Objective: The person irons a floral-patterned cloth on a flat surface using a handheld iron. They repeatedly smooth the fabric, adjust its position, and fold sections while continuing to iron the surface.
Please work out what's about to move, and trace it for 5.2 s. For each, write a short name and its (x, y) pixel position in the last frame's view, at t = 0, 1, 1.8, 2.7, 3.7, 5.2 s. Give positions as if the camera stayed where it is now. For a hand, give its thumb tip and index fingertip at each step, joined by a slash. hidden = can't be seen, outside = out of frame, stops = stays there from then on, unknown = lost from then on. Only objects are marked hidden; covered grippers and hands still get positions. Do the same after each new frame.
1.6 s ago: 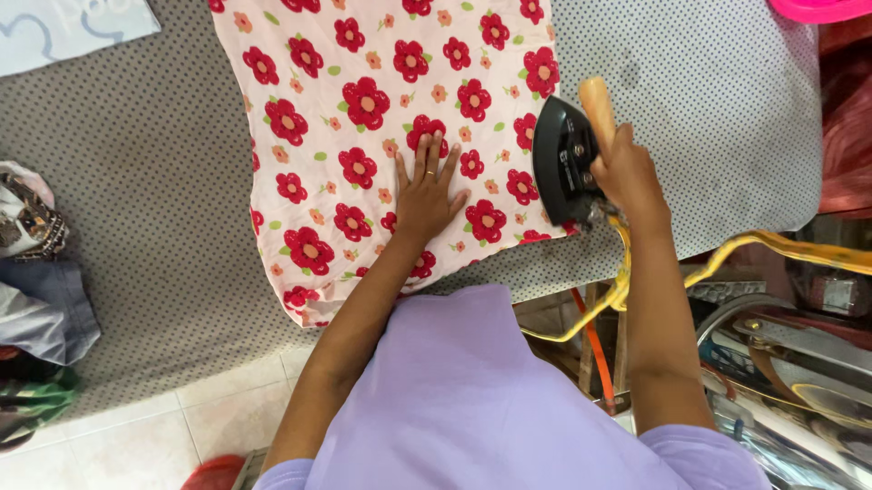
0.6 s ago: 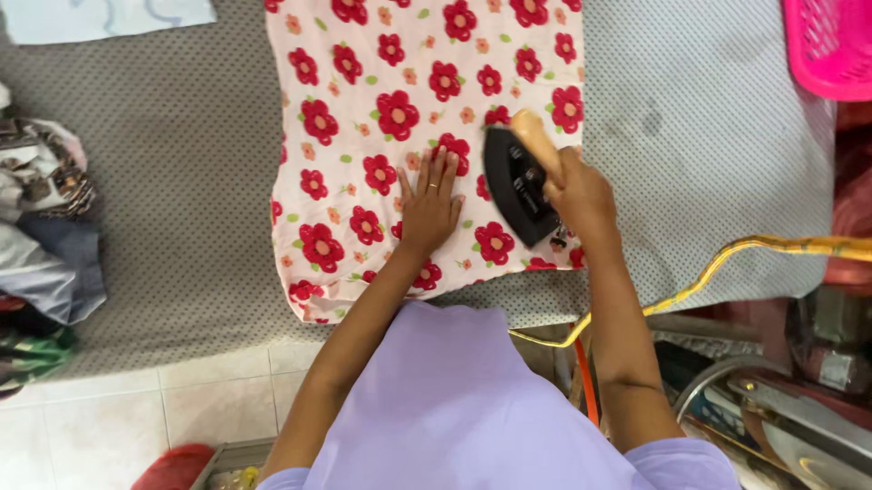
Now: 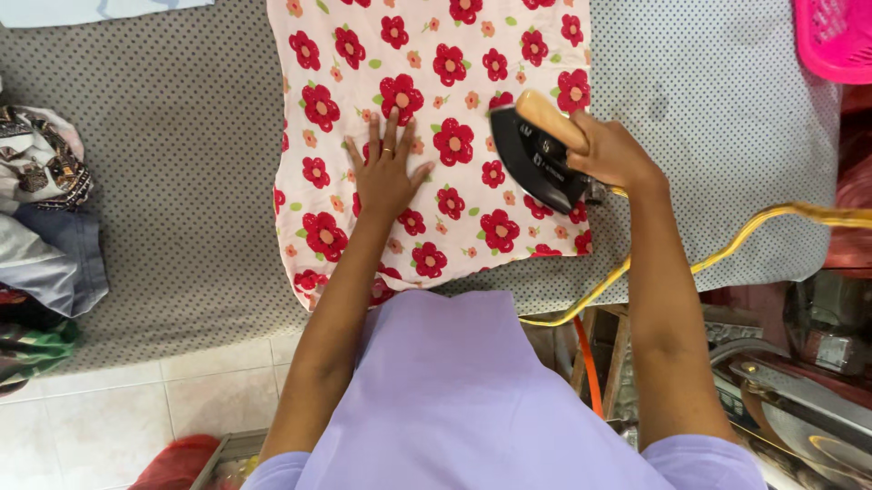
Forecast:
black iron with wooden handle: (541, 152) (524, 145) (417, 178) (372, 212) (386, 230) (663, 180)
pink cloth with red flowers: (433, 136) (433, 136) (433, 136) (417, 150) (422, 155) (440, 127)
left hand: (430, 163)/(410, 118) (380, 177)/(355, 136) (310, 192)/(272, 161) (266, 198)/(255, 210) (274, 193)/(259, 204) (446, 250)/(450, 226)
right hand: (571, 159)/(575, 133) (544, 149)/(557, 132) (438, 180)/(441, 151) (391, 215)/(377, 187) (406, 233)/(393, 204) (534, 231)/(534, 220)

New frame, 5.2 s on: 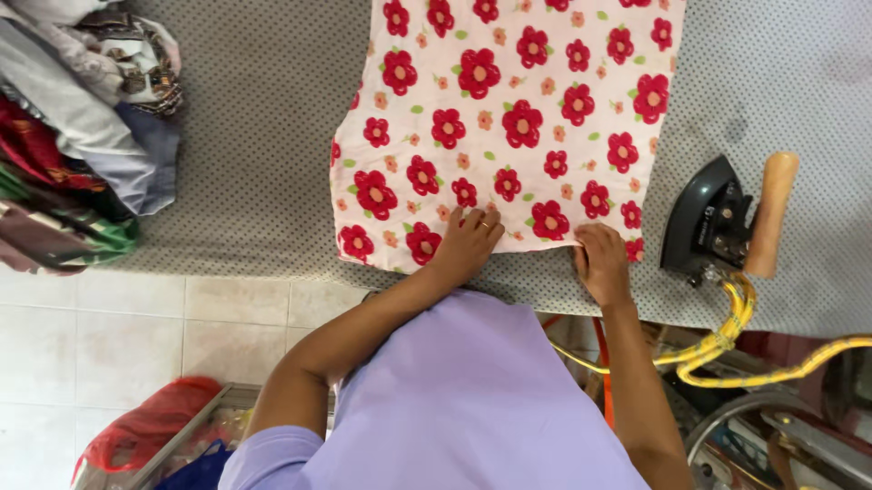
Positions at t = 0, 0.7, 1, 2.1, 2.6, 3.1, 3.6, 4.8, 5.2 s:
black iron with wooden handle: (722, 225) (722, 225) (722, 225) (722, 225) (722, 225) (722, 225) (705, 219) (641, 195) (594, 197)
pink cloth with red flowers: (501, 122) (501, 76) (501, 54) (512, 39) (510, 86) (500, 80) stops
left hand: (482, 248)/(491, 224) (339, 102)/(346, 96) (351, 7)/(356, 2) (359, 123)/(340, 127) (378, 174)/(330, 131) (480, 190)/(476, 140) (520, 193)/(529, 159) (528, 206)/(531, 140) (516, 204)/(516, 138)
right hand: (575, 246)/(579, 235) (636, 183)/(637, 173) (654, 111)/(661, 100) (642, 163)/(657, 168) (635, 210)/(668, 194) (585, 200)/(605, 165) (726, 213)/(754, 218) (668, 186)/(692, 181) (616, 192)/(635, 175)

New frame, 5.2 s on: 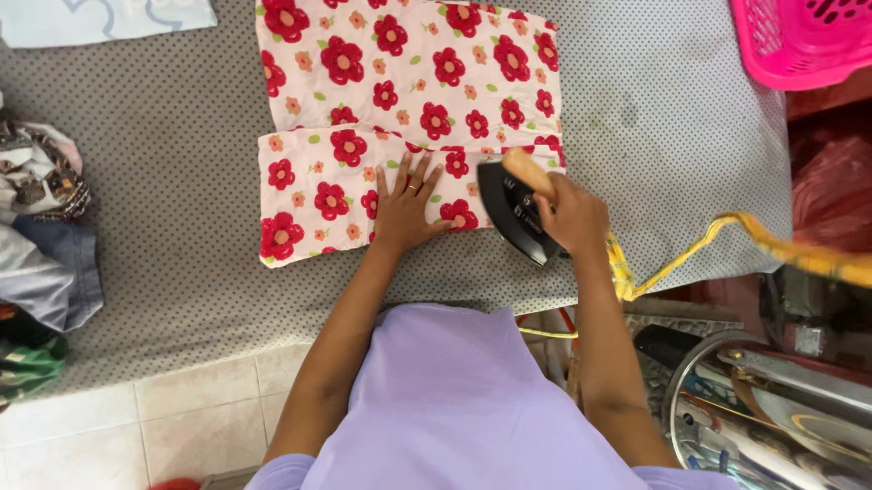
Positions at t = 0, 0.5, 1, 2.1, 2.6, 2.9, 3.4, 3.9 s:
black iron with wooden handle: (520, 204) (473, 195) (423, 176) (333, 168) (299, 170) (300, 184) (377, 203) (434, 194)
left hand: (453, 225)/(438, 165) (398, 209)/(376, 162) (325, 190)/(288, 147) (255, 181)/(220, 149) (242, 184)/(214, 150) (232, 178)/(221, 151) (286, 181)/(267, 148) (360, 172)/(345, 137)
right hand: (538, 196)/(550, 177) (491, 186)/(500, 163) (442, 169)/(450, 142) (342, 156)/(351, 127) (300, 157)/(309, 135) (301, 192)/(303, 170) (385, 202)/(389, 178) (446, 188)/(459, 162)

